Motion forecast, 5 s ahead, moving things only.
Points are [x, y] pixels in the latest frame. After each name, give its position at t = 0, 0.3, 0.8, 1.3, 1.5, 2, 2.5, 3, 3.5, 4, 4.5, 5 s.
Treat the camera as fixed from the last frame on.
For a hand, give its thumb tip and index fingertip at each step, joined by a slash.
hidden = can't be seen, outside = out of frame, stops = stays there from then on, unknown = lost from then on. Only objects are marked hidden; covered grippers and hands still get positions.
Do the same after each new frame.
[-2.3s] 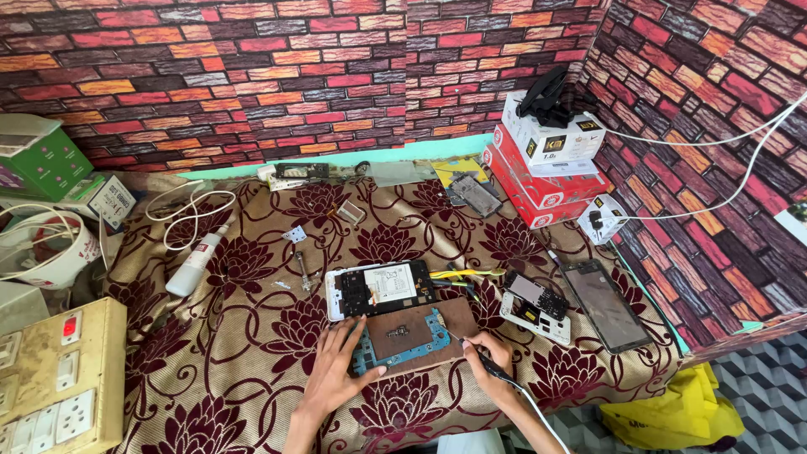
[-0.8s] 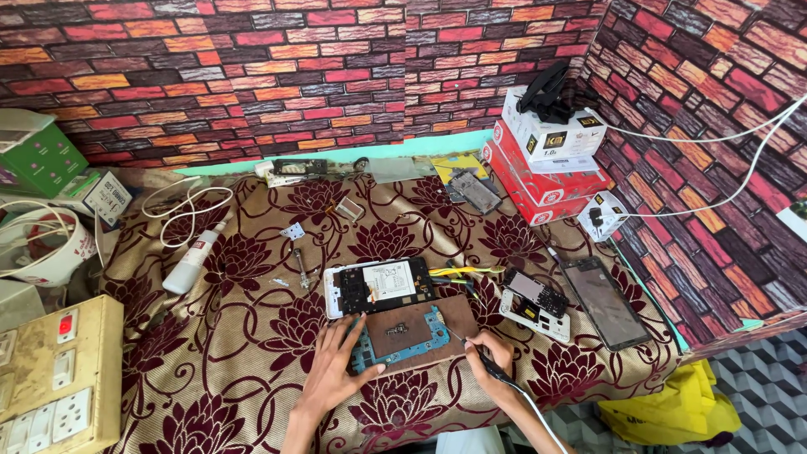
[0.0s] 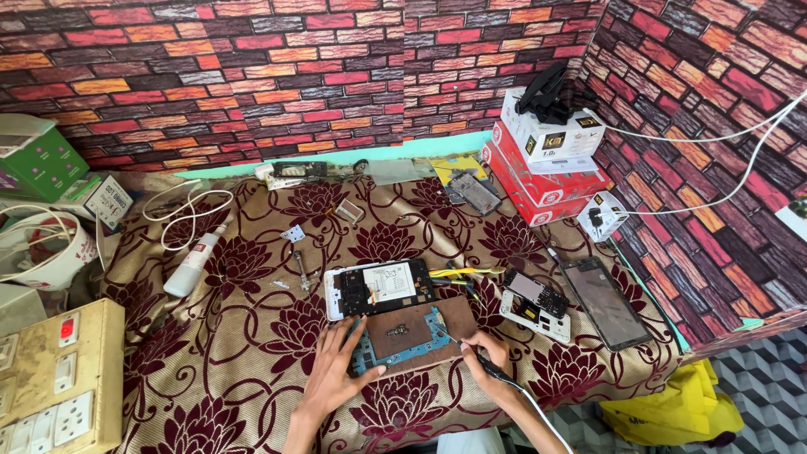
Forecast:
black soldering iron with white cord: [484, 362] [483, 362] [482, 360] [482, 359] [481, 360] [482, 361] [483, 361] [485, 361] [486, 360] [485, 360] [489, 356] [493, 348]

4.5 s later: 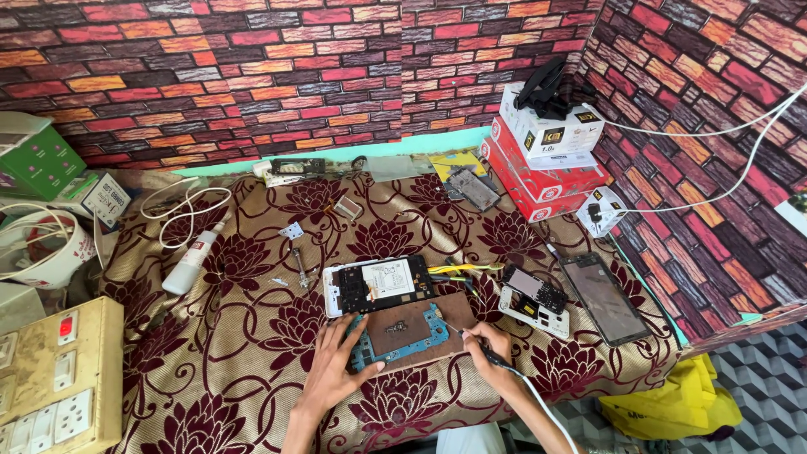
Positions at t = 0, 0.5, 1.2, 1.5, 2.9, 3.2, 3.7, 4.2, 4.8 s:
black soldering iron with white cord: [489, 353] [493, 345] [496, 335] [496, 337] [469, 366] stops
right hand: [466, 335]/[465, 342] [471, 332]/[470, 339] [476, 327]/[473, 334] [473, 329]/[472, 336] [458, 351]/[460, 354] [463, 353]/[465, 358] [459, 351]/[460, 354] stops

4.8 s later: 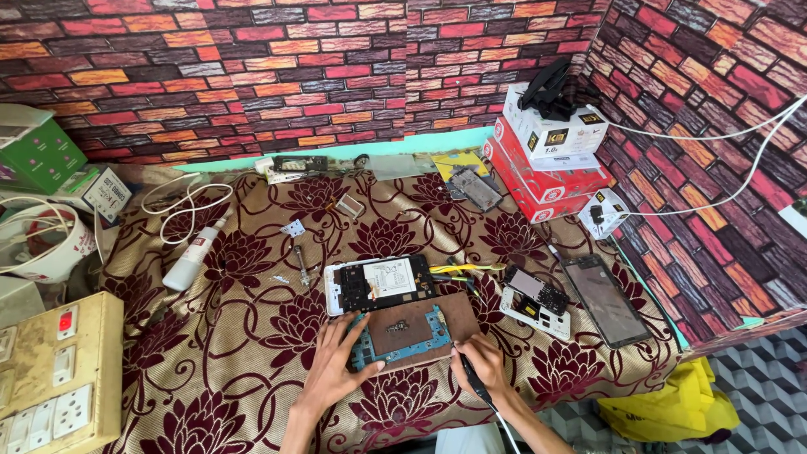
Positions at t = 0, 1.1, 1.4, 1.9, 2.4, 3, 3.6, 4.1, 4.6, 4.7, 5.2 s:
black soldering iron with white cord: [467, 366] [490, 352] [489, 353] [488, 353] [485, 356] [475, 360] [471, 361] [468, 361] [471, 360] stops
right hand: [456, 352]/[458, 354] [472, 340]/[473, 342] [473, 339]/[476, 349] [472, 338]/[476, 349] [468, 341]/[471, 349] [463, 343]/[465, 347] [459, 344]/[461, 345] [455, 346]/[458, 347] [456, 344]/[459, 346] [455, 346]/[458, 348] [461, 344]/[465, 348]

